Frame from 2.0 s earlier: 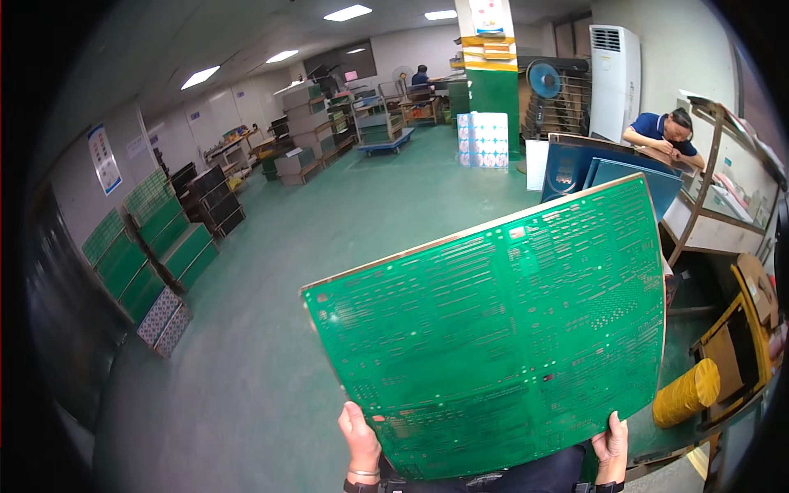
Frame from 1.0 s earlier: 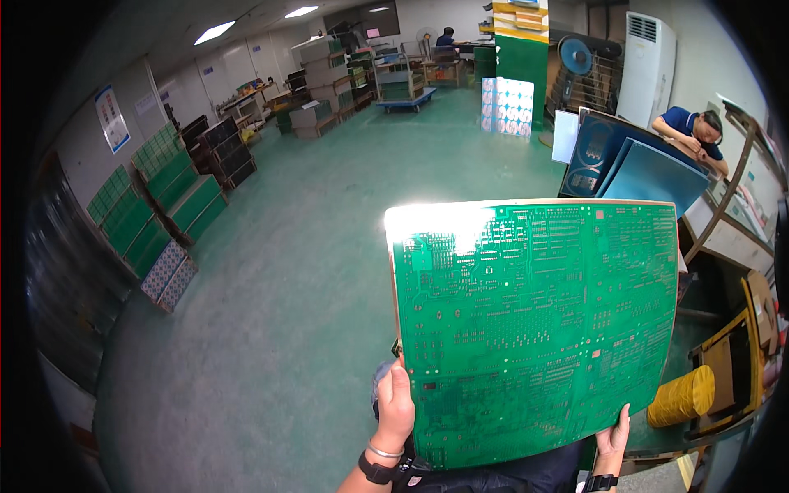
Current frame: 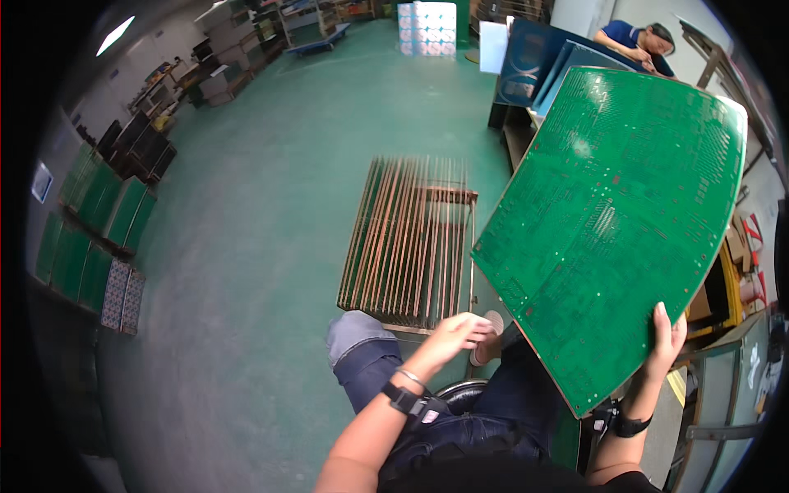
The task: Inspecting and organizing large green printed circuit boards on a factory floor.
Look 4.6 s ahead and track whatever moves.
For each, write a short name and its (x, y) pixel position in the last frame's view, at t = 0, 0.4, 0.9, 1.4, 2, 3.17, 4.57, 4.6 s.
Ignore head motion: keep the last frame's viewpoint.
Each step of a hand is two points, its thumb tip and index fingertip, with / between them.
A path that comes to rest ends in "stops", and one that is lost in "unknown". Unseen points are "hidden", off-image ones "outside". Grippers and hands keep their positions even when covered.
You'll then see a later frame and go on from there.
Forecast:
large green printed circuit board: (616, 222) (529, 241) (496, 227) (490, 227) (470, 247) hidden hidden hidden
large green printed circuit board: hidden (567, 404) (567, 404) (567, 404) (567, 404) (594, 218) outside outside
left hand: (474, 316)/(485, 322) (361, 317)/(372, 316) (350, 323)/(362, 319) (349, 324)/(359, 320) (351, 324)/(360, 320) (417, 289)/(426, 284) (286, 184)/(287, 122) (295, 189)/(291, 129)
right hand: (659, 307)/(655, 291) (550, 283)/(555, 259) (512, 253)/(522, 212) (495, 236)/(502, 203) (462, 274)/(468, 259) (665, 269)/(653, 276) (742, 265)/(729, 223) (730, 265)/(717, 229)

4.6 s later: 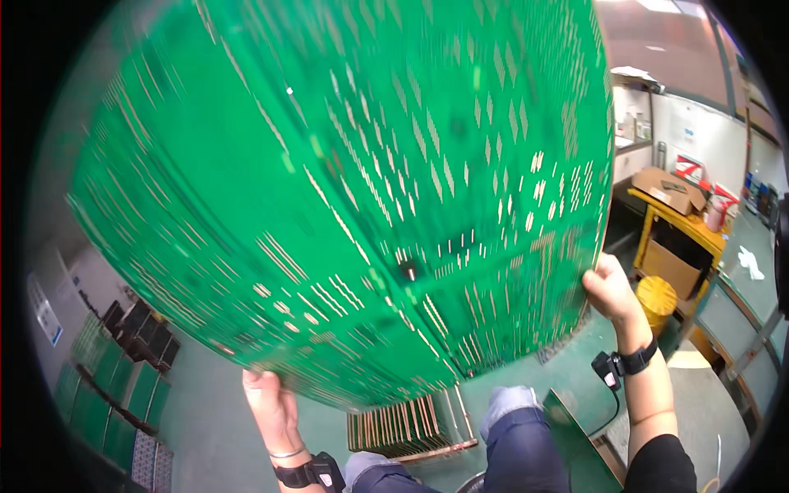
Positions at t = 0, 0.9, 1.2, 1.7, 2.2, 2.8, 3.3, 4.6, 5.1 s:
large green printed circuit board: (364, 203) (409, 306) (398, 298) (398, 296) (384, 326) (422, 350) (437, 364) (435, 377) (436, 375)
left hand: (274, 370)/(265, 343) (343, 392)/(339, 383) (323, 380)/(319, 373) (311, 428)/(296, 423) (348, 436)/(340, 421) (338, 436)/(345, 422) (349, 434)/(359, 422) (347, 441)/(353, 433) (330, 453)/(339, 448)
right hand: (586, 270)/(566, 253) (509, 293)/(499, 287) (513, 297)/(496, 294) (507, 295)/(487, 294) (536, 296)/(520, 289) (577, 300)/(566, 294) (577, 306)/(565, 302) (566, 321)/(557, 316) (556, 336)/(550, 313)

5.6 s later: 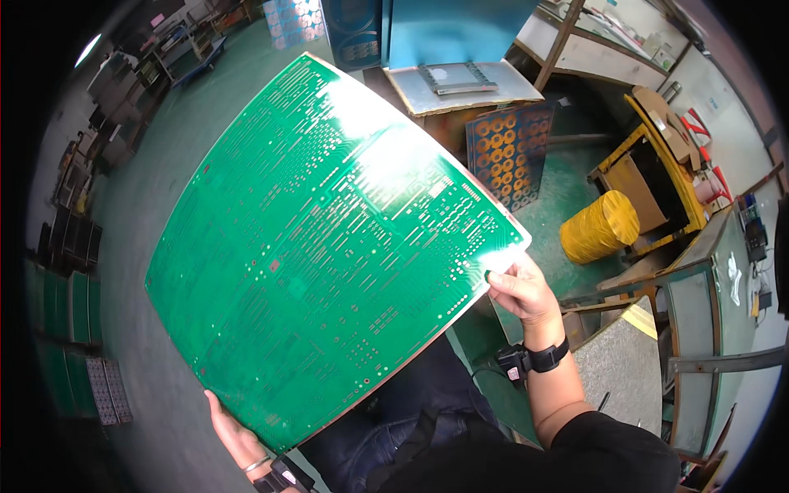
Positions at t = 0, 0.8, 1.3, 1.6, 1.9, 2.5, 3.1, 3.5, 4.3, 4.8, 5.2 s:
large green printed circuit board: (327, 253) (270, 247) (260, 254) (259, 246) (262, 253) (292, 249) (307, 259) (307, 262) (348, 305) (314, 312) (252, 190)
left hand: (206, 389)/(220, 376) (183, 415)/(190, 394) (185, 423)/(190, 400) (186, 416)/(194, 398) (189, 419)/(197, 400) (197, 403)/(206, 388) (203, 396)/(215, 390) (191, 389)/(196, 380) (192, 350)/(175, 341) (160, 340)/(181, 310) (230, 353)/(234, 320)
right hand: (495, 277)/(478, 232) (477, 288)/(484, 292) (473, 293)/(482, 294) (472, 289)/(484, 291) (472, 289)/(482, 291) (510, 234)/(499, 240) (519, 235)/(509, 233) (526, 231)/(515, 225) (541, 171)/(520, 153) (485, 202)/(456, 192) (434, 230)/(419, 200)

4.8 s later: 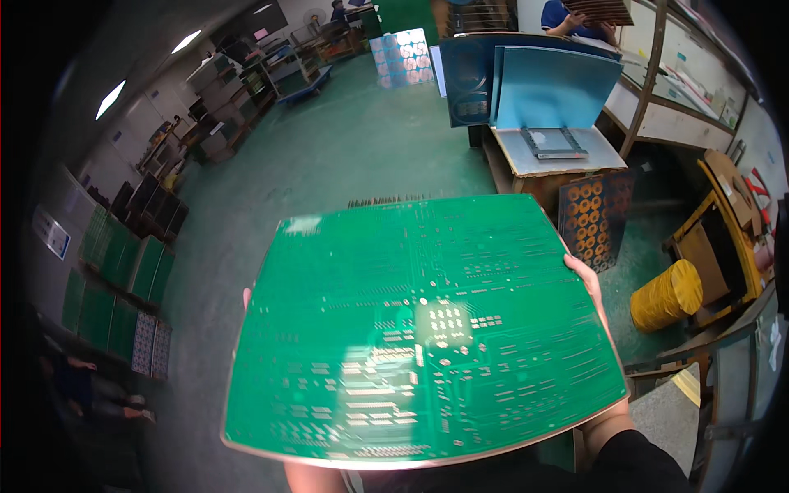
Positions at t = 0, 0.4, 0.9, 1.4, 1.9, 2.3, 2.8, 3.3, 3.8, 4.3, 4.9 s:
large green printed circuit board: (422, 320) (386, 215) (415, 247) (416, 254) (410, 264) (420, 266) (424, 265) (397, 256) (399, 254) (394, 251) (386, 255)
left hand: (270, 314)/(297, 295) (335, 341)/(344, 316) (323, 344)/(328, 321) (323, 340)/(330, 318) (311, 341)/(316, 327) (303, 350)/(304, 329) (298, 357)/(300, 336) (288, 367)/(291, 348) (288, 367)/(296, 352) (279, 366)/(291, 352) (264, 368)/(273, 358)
right hand: (567, 255)/(545, 244) (526, 272)/(515, 247) (598, 258)/(579, 245) (587, 265)/(571, 254) (585, 269)/(568, 253) (582, 271)/(558, 256) (573, 277)/(548, 261) (559, 300)/(543, 293) (554, 283)/(535, 292) (552, 292)/(537, 307) (539, 291)/(526, 295)

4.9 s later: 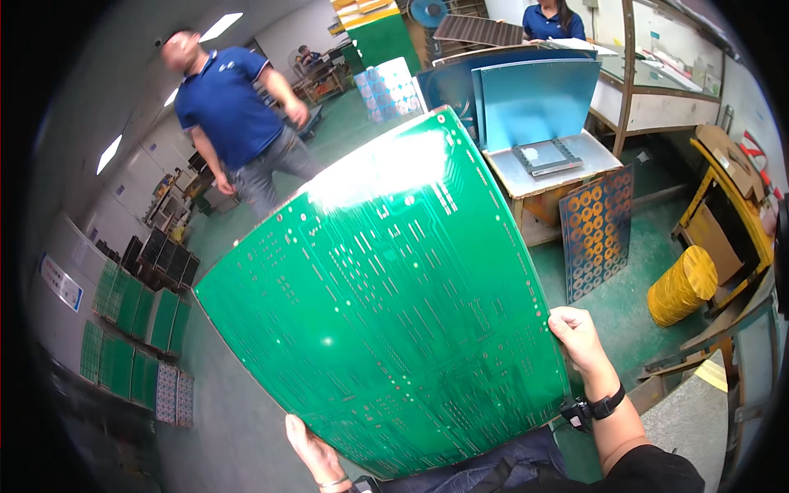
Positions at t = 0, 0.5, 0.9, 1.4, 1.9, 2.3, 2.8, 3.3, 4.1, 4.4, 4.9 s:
large green printed circuit board: (394, 302) (401, 305) (403, 313) (429, 318) (434, 317) (428, 314) (442, 306) (435, 255) (430, 382) stops
left hand: (290, 415)/(298, 404) (300, 420)/(307, 406) (313, 419)/(323, 412) (327, 414)/(341, 416) (326, 410)/(340, 408) (323, 413)/(332, 409) (320, 393)/(327, 388) (327, 402)/(317, 390) (335, 433)/(347, 428) (340, 438)/(353, 436) (342, 435)/(353, 435)
right hand: (549, 319)/(537, 324) (559, 318)/(548, 322) (572, 305)/(563, 312) (581, 296)/(572, 304) (585, 295)/(575, 297) (585, 295)/(578, 291) (585, 298)/(570, 292) (568, 282)/(543, 274) (572, 365)/(573, 372) (476, 424)/(460, 420) outside

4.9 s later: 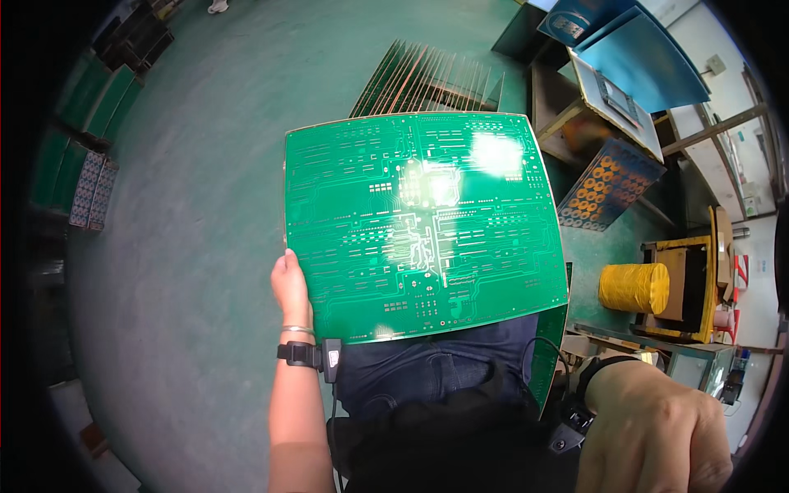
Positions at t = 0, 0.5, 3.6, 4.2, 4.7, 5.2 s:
large green printed circuit board: (422, 224) (420, 226) (443, 242) (433, 223) (422, 216) (419, 193)
left hand: (287, 250)/(298, 254) (283, 252)/(295, 257) (168, 234)/(178, 177) (273, 237)/(283, 245) (258, 237)/(272, 239) (237, 263)/(252, 277)
right hand: (682, 437)/(672, 471) (707, 452)/(685, 477) (573, 255)/(574, 239) (555, 262)/(566, 240) (555, 255)/(569, 234) (583, 202)/(570, 197)

